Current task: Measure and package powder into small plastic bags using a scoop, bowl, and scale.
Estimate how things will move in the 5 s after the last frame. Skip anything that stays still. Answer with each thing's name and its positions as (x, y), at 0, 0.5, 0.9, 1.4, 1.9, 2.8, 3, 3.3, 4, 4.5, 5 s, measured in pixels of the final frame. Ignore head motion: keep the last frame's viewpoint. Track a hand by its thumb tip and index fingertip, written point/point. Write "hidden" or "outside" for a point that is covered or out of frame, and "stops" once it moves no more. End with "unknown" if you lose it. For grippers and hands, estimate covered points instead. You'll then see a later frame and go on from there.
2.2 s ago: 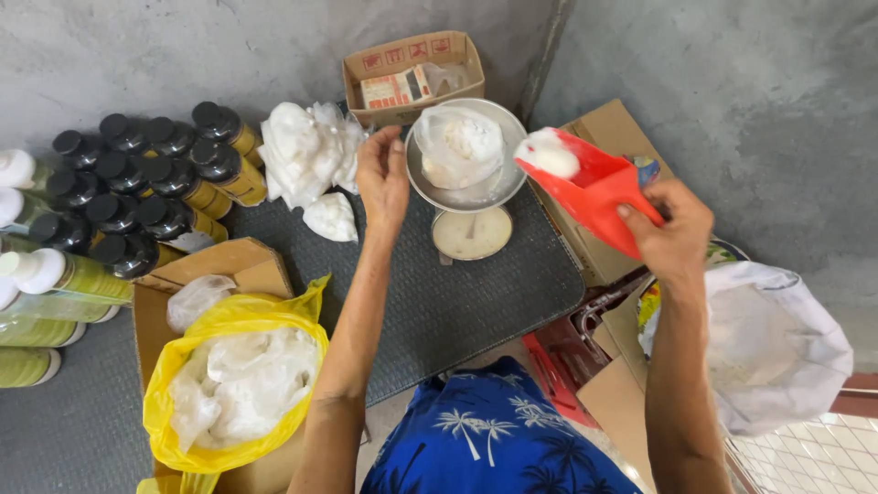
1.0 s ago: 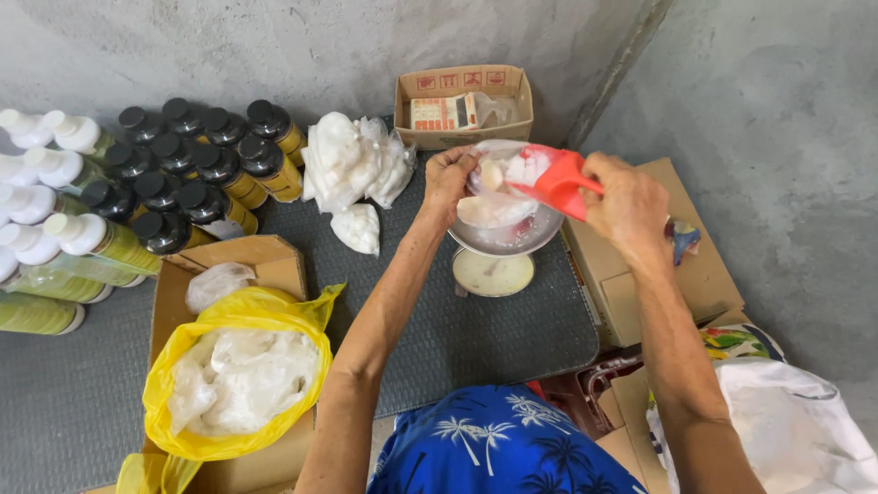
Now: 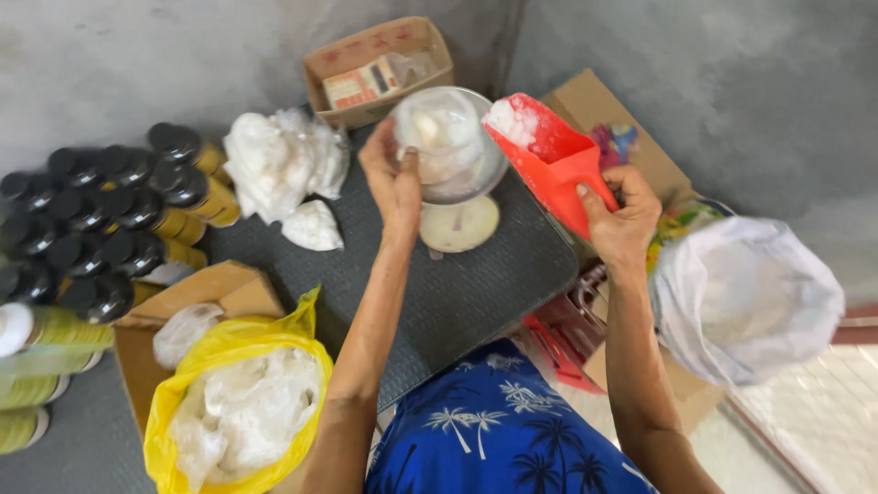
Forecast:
red plastic scoop: (551, 159) (782, 310) (707, 277) stops
small plastic bag of white powder: (440, 140) (437, 146) (437, 146) (437, 146) (437, 146) (425, 154) (421, 141) (416, 131) (417, 123) (417, 120) (413, 110)
left hand: (411, 151)/(390, 122) (682, 277)/(676, 273) (749, 297)/(753, 263) (736, 295)/(734, 255) (453, 242)/(440, 224) (388, 141)/(389, 145) (393, 131)/(396, 131) (362, 103)/(366, 107) (338, 57)/(339, 53) (318, 70)/(320, 47) (314, 70)/(306, 39)
right hand: (585, 186)/(598, 185) (831, 339)/(851, 347) (787, 312)/(799, 300) (791, 288)/(792, 278) (575, 180)/(573, 157) (440, 130)/(448, 112) (432, 102)/(434, 99) (430, 75)/(430, 68) (453, 18)/(457, 4) (476, 9)/outside (489, 42)/outside

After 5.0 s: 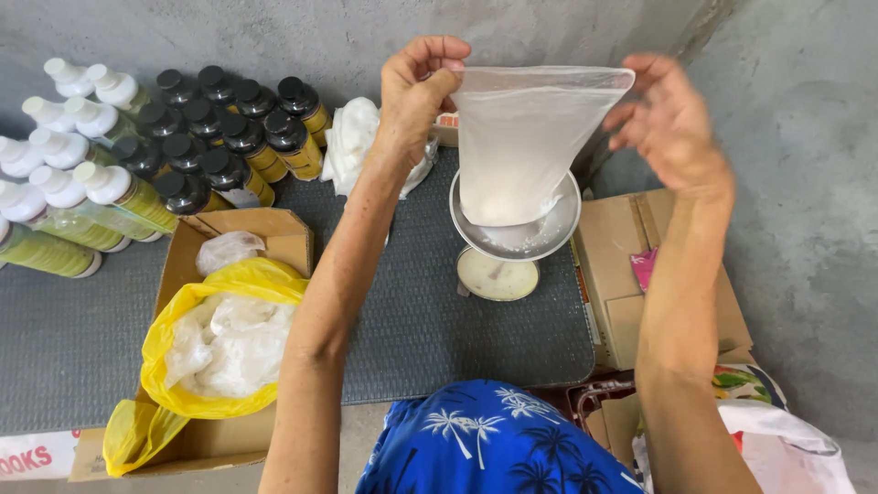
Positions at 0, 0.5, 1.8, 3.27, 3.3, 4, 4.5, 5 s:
small plastic bag of white powder: (521, 151) (545, 160) (523, 193) (505, 212) (505, 211) (533, 256) (508, 216) (516, 214)
left hand: (455, 79)/(461, 52) (553, 100)/(556, 75) (511, 186)/(528, 184) (515, 203)/(512, 185) (514, 202)/(512, 184) (562, 218)/(561, 213) (505, 184)/(511, 183) (507, 188)/(511, 184)
right hand: (621, 125)/(626, 73) (497, 222)/(516, 151) (540, 135)/(525, 116) (577, 187)/(569, 201) (577, 189)/(568, 204) (552, 185)/(539, 173) (534, 173)/(525, 184) (514, 203)/(519, 190)

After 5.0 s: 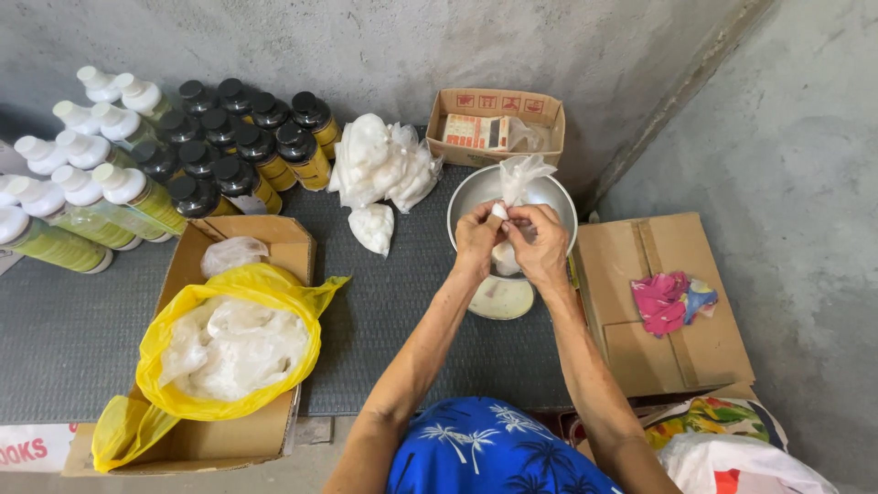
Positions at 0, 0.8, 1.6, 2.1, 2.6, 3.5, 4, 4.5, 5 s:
small plastic bag of white powder: (509, 233) (512, 238) (507, 238) (519, 225) (521, 215) (472, 224) (382, 299) (397, 229) (404, 222)
left hand: (501, 207)/(506, 203) (513, 215)/(512, 210) (510, 223)/(511, 217) (528, 235)/(509, 213) (518, 254)/(493, 204) (445, 250)/(424, 213) (335, 278)/(356, 276) (362, 232)/(356, 220) (345, 275)/(364, 258)
right hand: (505, 223)/(511, 210) (524, 210)/(525, 205) (518, 220)/(521, 215) (525, 201)/(524, 200) (538, 225)/(549, 188) (469, 199)/(480, 192) (377, 272)/(379, 273) (388, 221)/(391, 214) (330, 276)/(319, 263)

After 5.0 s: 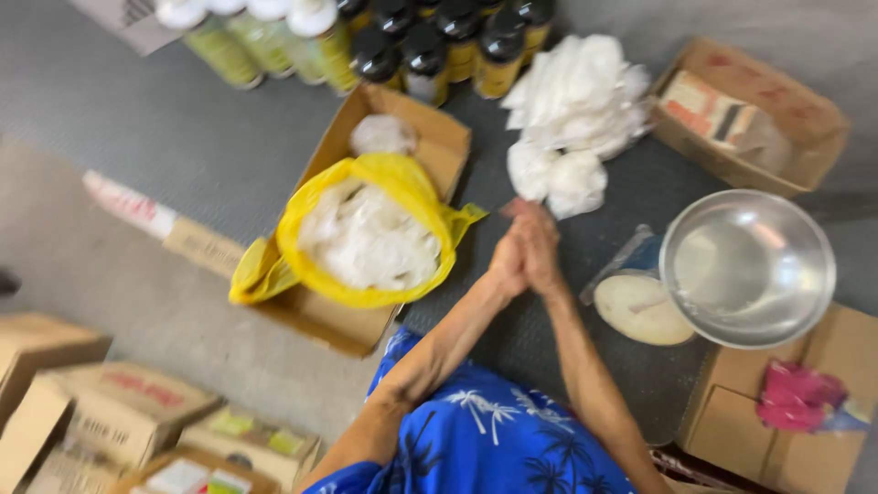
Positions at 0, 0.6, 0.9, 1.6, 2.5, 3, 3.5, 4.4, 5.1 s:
empty clear plastic bag: hidden hidden hidden (281, 220) (473, 266) (582, 330) (622, 362) (625, 363) (643, 387)
left hand: (525, 223)/(549, 213) (499, 284)/(501, 253) (377, 256)/(384, 233) (259, 223)/(278, 210) (423, 229)/(433, 228) (568, 325)/(566, 314) (569, 339)/(575, 338) (618, 301)/(625, 310) (632, 319)/(639, 332)
right hand: (527, 227)/(516, 205) (564, 238)/(542, 215) (480, 272)/(474, 261) (353, 289)/(347, 268) (607, 306)/(592, 296) (617, 369)/(614, 354) (686, 377)/(683, 369) (637, 396)/(644, 387) (676, 424)/(674, 409)

